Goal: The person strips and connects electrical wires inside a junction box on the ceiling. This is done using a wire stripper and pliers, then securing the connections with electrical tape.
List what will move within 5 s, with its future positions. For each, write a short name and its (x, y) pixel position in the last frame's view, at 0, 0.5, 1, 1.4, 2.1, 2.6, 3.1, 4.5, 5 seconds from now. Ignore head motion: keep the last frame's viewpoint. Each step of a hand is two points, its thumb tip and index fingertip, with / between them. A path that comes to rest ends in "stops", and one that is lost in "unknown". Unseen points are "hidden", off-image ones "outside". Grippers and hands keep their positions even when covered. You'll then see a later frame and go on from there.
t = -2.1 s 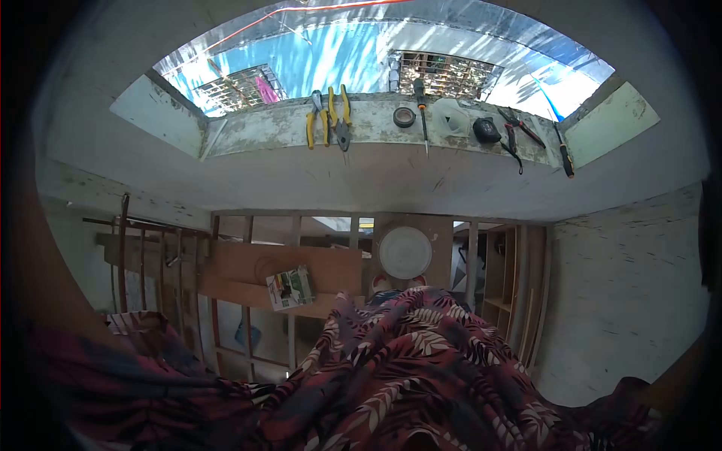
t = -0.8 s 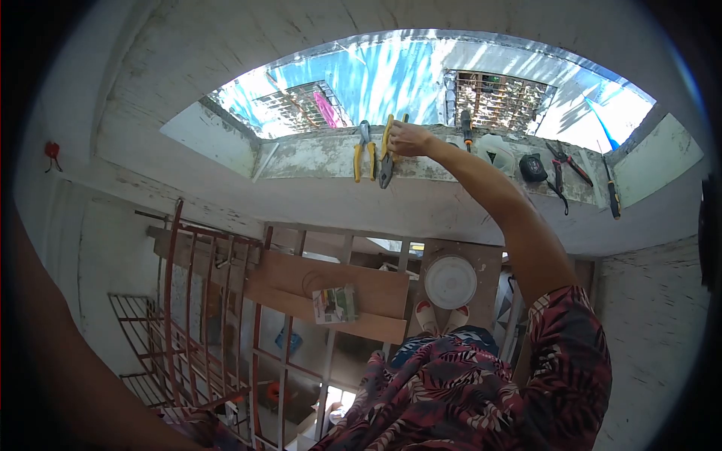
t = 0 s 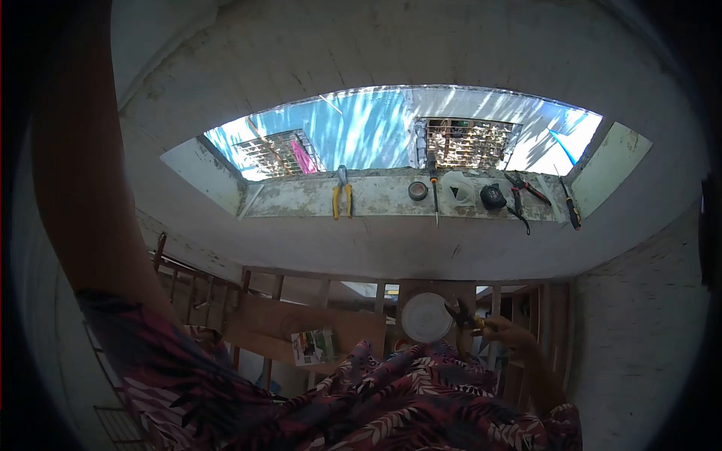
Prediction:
large yellow-handled combination pliers: (474, 321) (472, 318) (620, 240) hidden hidden hidden hidden hidden hidden
left hand: (278, 95)/(280, 94) (335, 8)/(337, 12) unknown
right hand: (482, 332)/(469, 323) (465, 331)/(464, 327) (585, 261)/(595, 242) unknown

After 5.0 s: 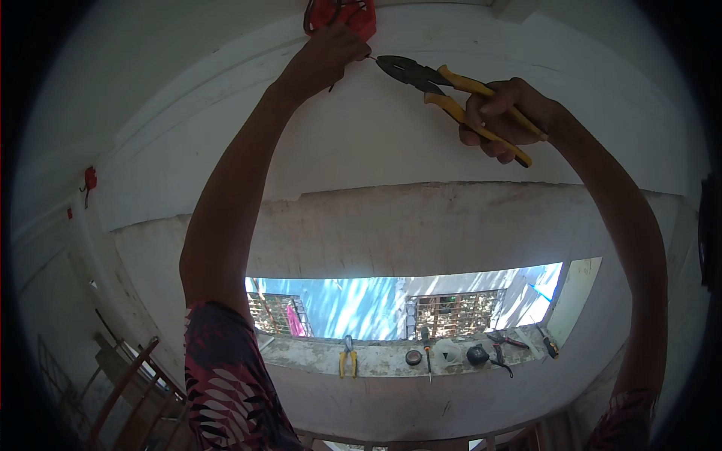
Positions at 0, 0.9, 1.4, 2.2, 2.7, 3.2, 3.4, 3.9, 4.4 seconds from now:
large yellow-handled combination pliers: (443, 91) (449, 32) (444, 83) (451, 29) (450, 63) (479, 43) (473, 33) (459, 28) (452, 36)
black electrical wires: (364, 54) (367, 35) (367, 45) (369, 36) (367, 48) (367, 37) stops
left hand: (345, 54)/(361, 51) (353, 45)/(356, 46) (344, 49)/(360, 42) (357, 46)/(360, 43) (342, 48)/(361, 41) (354, 42)/(358, 36) (356, 42)/(359, 32) (357, 40)/(362, 32) (354, 44)/(363, 40)
right hand: (487, 112)/(476, 131) (494, 32)/(492, 19) (500, 117)/(486, 110) (490, 13)/outside (500, 90)/(498, 89) (535, 74)/(513, 50) (521, 26)/(514, 9) (502, 17)/(496, 0) (513, 58)/(506, 46)

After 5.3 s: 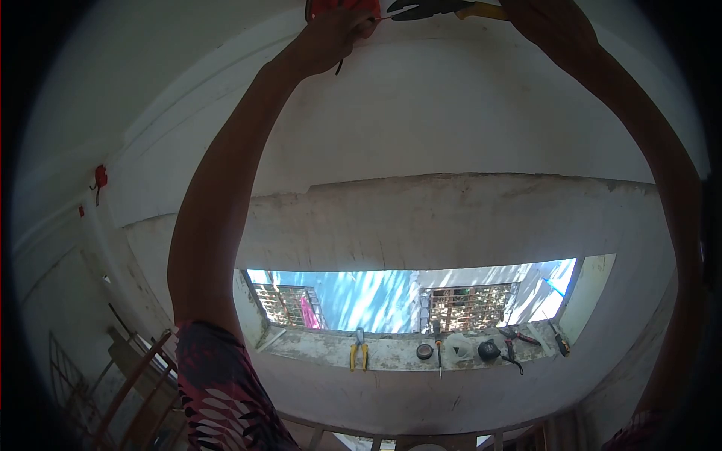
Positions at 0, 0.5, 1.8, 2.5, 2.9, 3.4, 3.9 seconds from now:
large yellow-handled combination pliers: (458, 6) (458, 8) (474, 12) (462, 12) (442, 77) (412, 110) (467, 33)
left hand: (362, 28)/(367, 21) (359, 32)/(369, 25) (369, 22)/(366, 20) (366, 27)/(365, 27) (352, 35)/(363, 34) stops
right hand: outside (514, 7)/(521, 2) (521, 12)/outside (511, 15)/(514, 3) (459, 115)/(472, 133) (432, 156)/(395, 146) (520, 44)/(518, 21)

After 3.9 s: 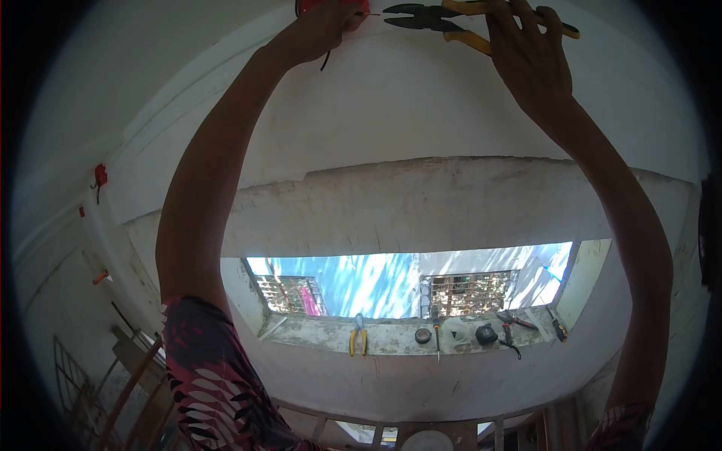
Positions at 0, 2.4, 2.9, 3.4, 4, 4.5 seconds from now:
large yellow-handled combination pliers: (453, 23) hidden (389, 332) stops
black and red wire stripper: (511, 321) (511, 321) (512, 314) (515, 307) (493, 94) (403, 37)
black electrical wires: (360, 14) hidden hidden hidden (372, 9) (375, 5)

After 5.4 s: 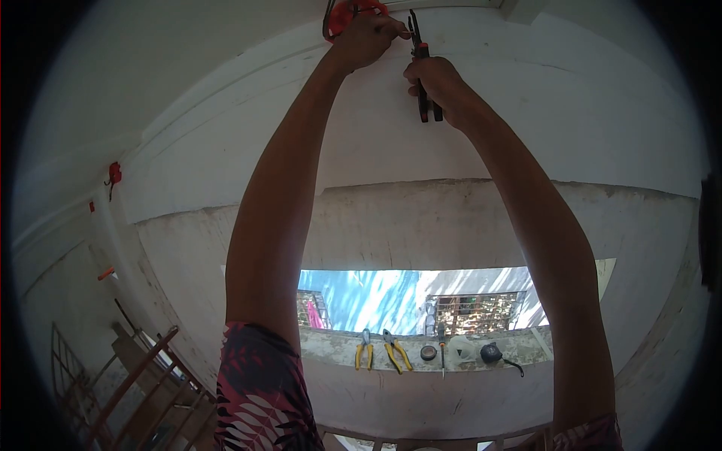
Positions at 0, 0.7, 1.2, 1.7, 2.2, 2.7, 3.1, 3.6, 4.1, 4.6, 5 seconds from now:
large yellow-handled combination pliers: (394, 348) (394, 348) (394, 348) (394, 348) (394, 348) (394, 348) (392, 343) (394, 344) (404, 354) (524, 339) (529, 79)
black and red wire stripper: (422, 56) (419, 58) (514, 268) (527, 351) (516, 343) stops
black electrical wires: (398, 30) (396, 32) hidden hidden hidden hidden (368, 28) (372, 28) (375, 22) (393, 27) (384, 22)

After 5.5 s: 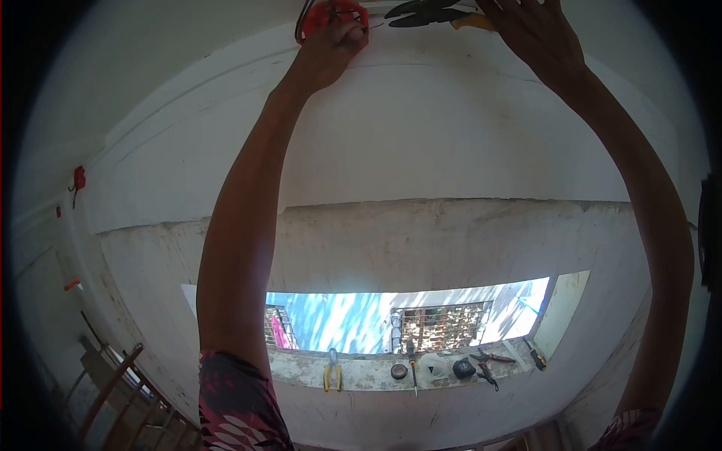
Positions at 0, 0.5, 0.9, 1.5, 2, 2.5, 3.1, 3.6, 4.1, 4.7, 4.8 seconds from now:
large yellow-handled combination pliers: (457, 12) (444, 10) (448, 51) (454, 49) (461, 20) (453, 9) (445, 6) (456, 57) (471, 35) (433, 47) (431, 47)
black electrical wires: (363, 30) (359, 30) (358, 40) (368, 14) (366, 23) (362, 30) (361, 30) (360, 48) (361, 14) stops
left hand: (360, 30)/(360, 39) (357, 33)/(358, 42) (352, 45)/(355, 42) (362, 31)/(373, 24) (358, 29)/(366, 36) (359, 32)/(358, 43) (359, 35)/(357, 42) (340, 55)/(354, 46) (358, 24)/(370, 18) (356, 18)/(369, 13) (356, 19)/(369, 13)
right hand: (500, 7)/outside outside (496, 75)/(492, 72) (476, 93)/(467, 75) (507, 14)/outside outside outside (501, 79)/(501, 76) (475, 64)/(479, 69) (446, 85)/(444, 63) (444, 86)/(441, 63)

